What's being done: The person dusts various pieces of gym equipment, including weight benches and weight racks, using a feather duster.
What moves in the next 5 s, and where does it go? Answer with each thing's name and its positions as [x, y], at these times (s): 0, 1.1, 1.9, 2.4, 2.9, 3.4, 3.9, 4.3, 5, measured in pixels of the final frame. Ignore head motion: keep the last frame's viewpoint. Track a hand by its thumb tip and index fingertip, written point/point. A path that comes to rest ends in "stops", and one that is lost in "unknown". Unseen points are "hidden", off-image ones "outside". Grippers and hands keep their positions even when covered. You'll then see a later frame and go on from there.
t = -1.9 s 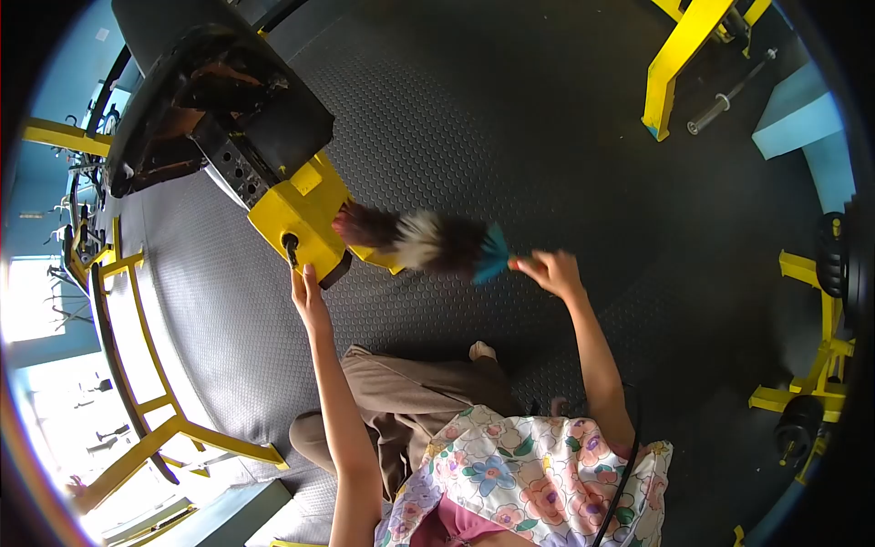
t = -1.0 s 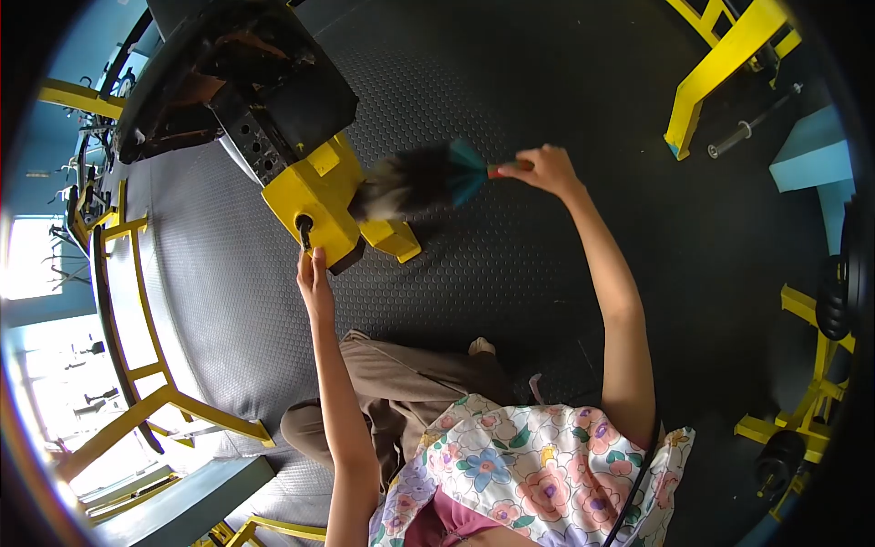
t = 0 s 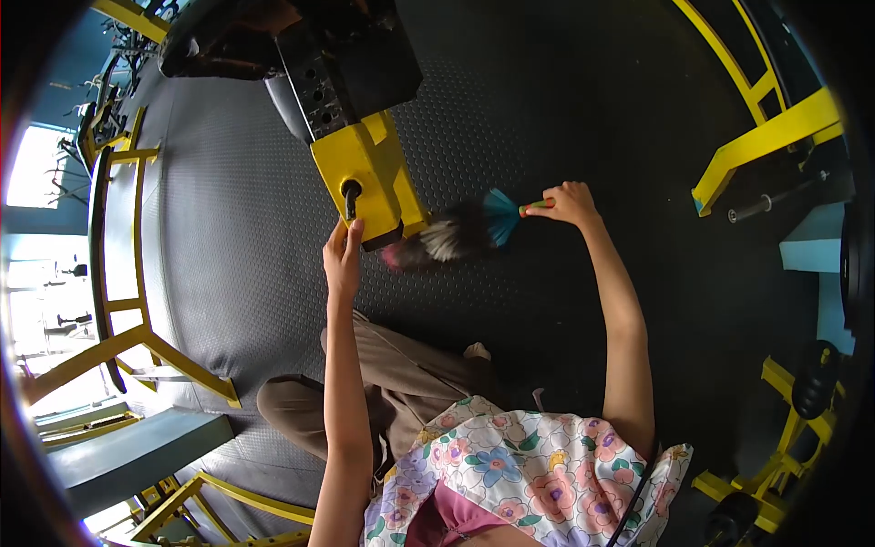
multicolored feather duster: [468, 231] [354, 224] [300, 169] [286, 149] [320, 121] [323, 62] [306, 49] [292, 22] [285, 30]
left hand: [356, 220]/[359, 217] [358, 225]/[338, 204] [270, 91]/[253, 76] [268, 82]/[248, 61] [252, 29]/[263, 31] stops
right hand: [527, 219]/[551, 211] [416, 293]/[430, 316] [289, 230]/[296, 254] [278, 184]/[274, 209] [289, 180]/[298, 193] [312, 91]/[323, 98] [315, 74]/[302, 74] [296, 80]/[296, 89] [270, 61]/[268, 75]

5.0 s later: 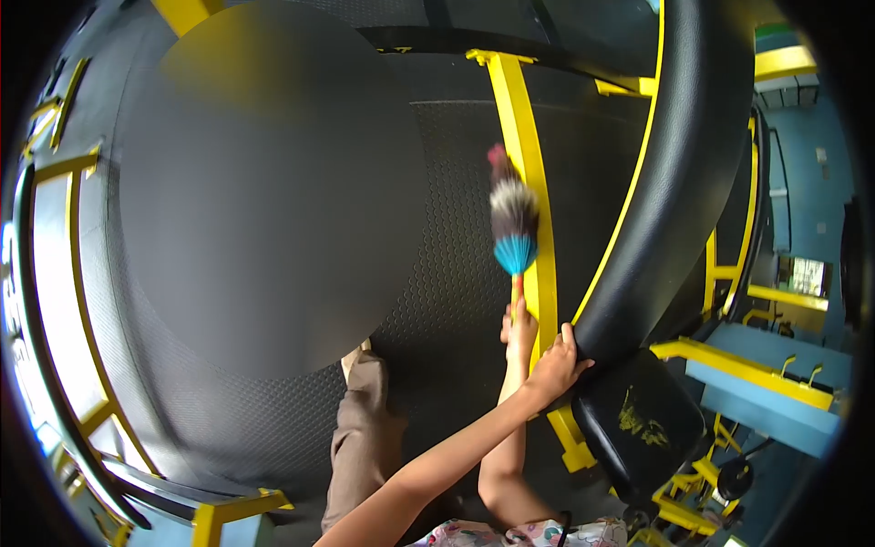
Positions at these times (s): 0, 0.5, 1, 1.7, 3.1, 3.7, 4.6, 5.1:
multicolored feather duster: [514, 228] [516, 329] [515, 296] [518, 254] [349, 94] [315, 87] [423, 6] [389, 45]
left hand: [594, 359]/[564, 326] [594, 361]/[567, 325] [489, 183]/[498, 167] [497, 159]/[523, 150] [238, 48]/[205, 48] [239, 48]/[204, 51] stops
right hand: [518, 315]/[502, 324] [463, 398]/[448, 403] [464, 356]/[474, 362] [464, 291]/[451, 286] [381, 138]/[388, 140] [351, 129]/[358, 135] [442, 36]/[450, 44] [415, 97]/[423, 102]

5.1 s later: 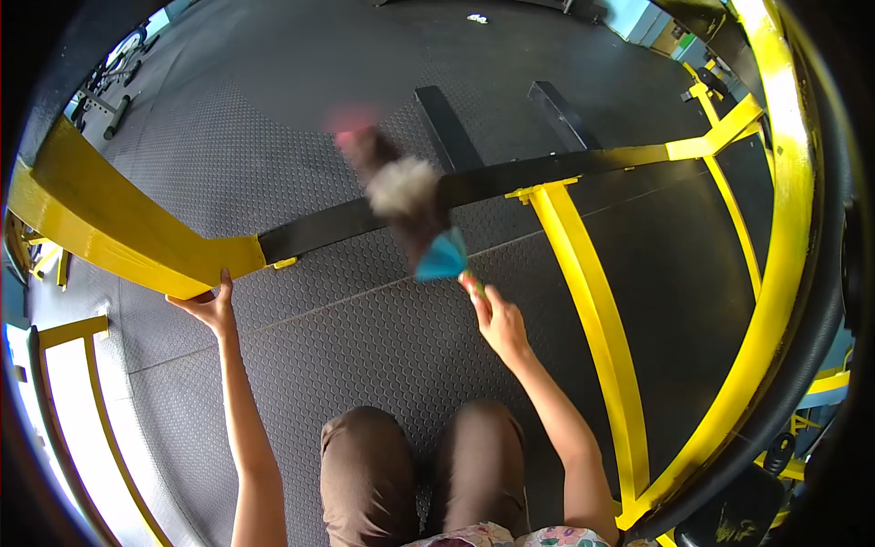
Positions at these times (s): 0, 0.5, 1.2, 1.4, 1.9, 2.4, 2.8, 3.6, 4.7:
multicolored feather duster: [422, 223] [577, 162] [532, 146] [573, 134] [506, 101] [345, 156] [294, 188] [476, 281] [318, 242]
left hand: [222, 271]/[174, 277] [372, 224]/[332, 191] [378, 225]/[360, 200] [378, 222]/[359, 198] [377, 221]/[356, 195] [309, 248]/[286, 211] [311, 247]/[283, 214] [310, 253]/[288, 215] [279, 238]/[282, 217]
right hand: [477, 298]/[486, 299] [623, 185]/[627, 174] [592, 141]/[611, 149] [605, 127]/[625, 126] [595, 129]/[595, 132] [417, 157]/[447, 172] [380, 193]/[403, 211] [466, 352]/[469, 359] [429, 271]/[439, 244]

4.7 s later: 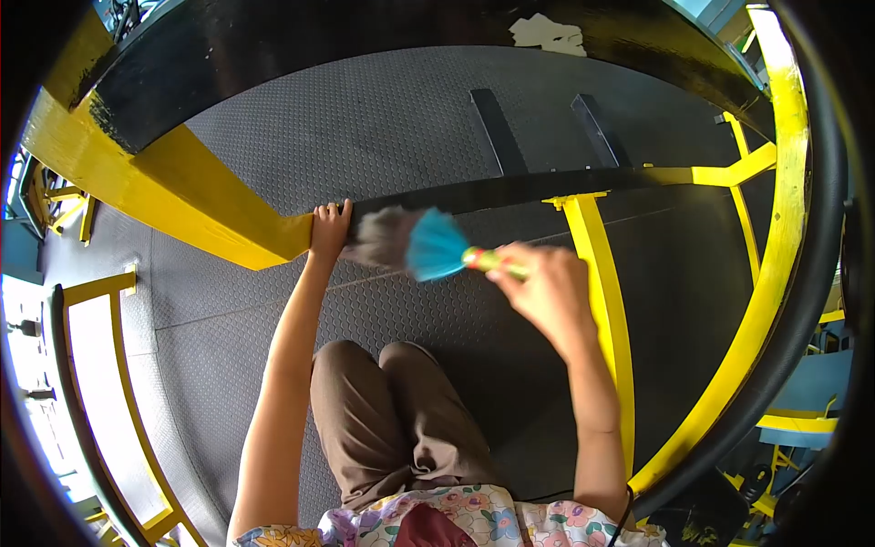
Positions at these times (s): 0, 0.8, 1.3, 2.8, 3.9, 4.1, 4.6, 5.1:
multicolored feather duster: [410, 242] [483, 241] [516, 247] [309, 351] hidden hidden hidden hidden
left hand: [339, 218]/[345, 200] [341, 219]/[346, 202] [246, 281]/[211, 280] [132, 202]/[166, 169] unknown
right hand: [496, 275]/[505, 255] [558, 278]/[573, 265] [543, 337]/[546, 335] [354, 446]/[351, 464] unknown

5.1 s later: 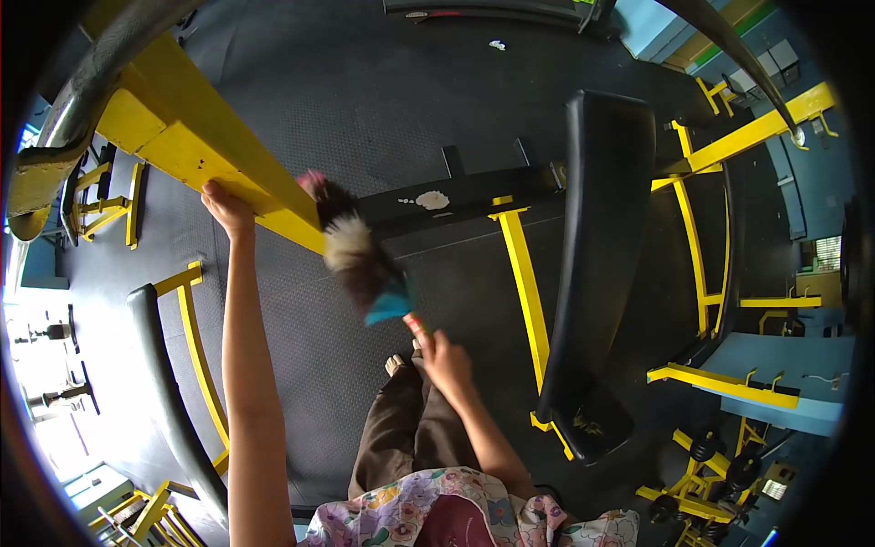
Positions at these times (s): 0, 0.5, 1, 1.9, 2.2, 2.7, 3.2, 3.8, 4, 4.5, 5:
multicolored feather duster: [369, 276] [553, 229] [369, 255] [206, 294] [220, 320] [136, 336] [390, 345] [363, 183] [336, 237] [204, 240] [178, 256]
left hand: [201, 191]/[227, 168] [200, 190]/[221, 163] [200, 192]/[225, 164] [163, 180]/[178, 151] [86, 143]/[96, 106] [73, 152]/[96, 107] [68, 159]/[96, 106] [70, 158]/[104, 112] [65, 163]/[101, 115] [67, 162]/[95, 110] [126, 112]/[159, 78]
right hand: [425, 336]/[435, 346] [561, 295]/[561, 299] [406, 331]/[417, 341] [267, 442]/[281, 452] [283, 462]/[291, 465] [242, 499]/[257, 489] [490, 408]/[529, 404] [456, 194]/[479, 173] [420, 230]/[445, 211] [341, 358]/[290, 303] [208, 383]/[197, 361]

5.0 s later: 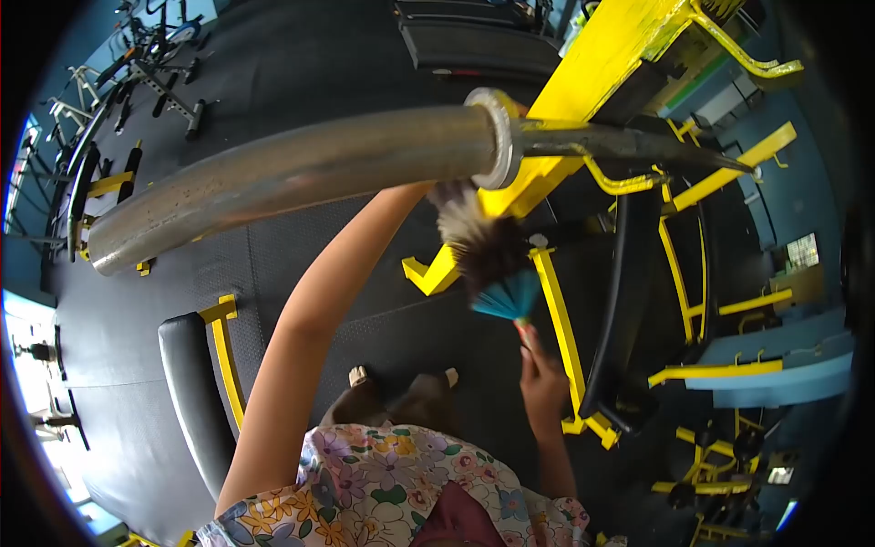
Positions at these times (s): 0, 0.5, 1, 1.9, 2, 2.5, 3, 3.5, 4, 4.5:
multicolored feather duster: [492, 260] [511, 259] [432, 303] [674, 425] [730, 390] hidden hidden hidden hidden hidden
left hand: [503, 134]/[510, 120] [518, 166]/[508, 125] [536, 193]/[529, 142] [531, 191]/[531, 166] [530, 188]/[518, 150] [539, 199]/[530, 137] [536, 196]/[534, 133] [545, 195]/[543, 130] [552, 200]/[540, 125] [552, 199]/[534, 122]
right hand: [527, 353]/[534, 332] [523, 367]/[537, 350] [450, 333]/[453, 326] outside outside/[750, 531] unknown

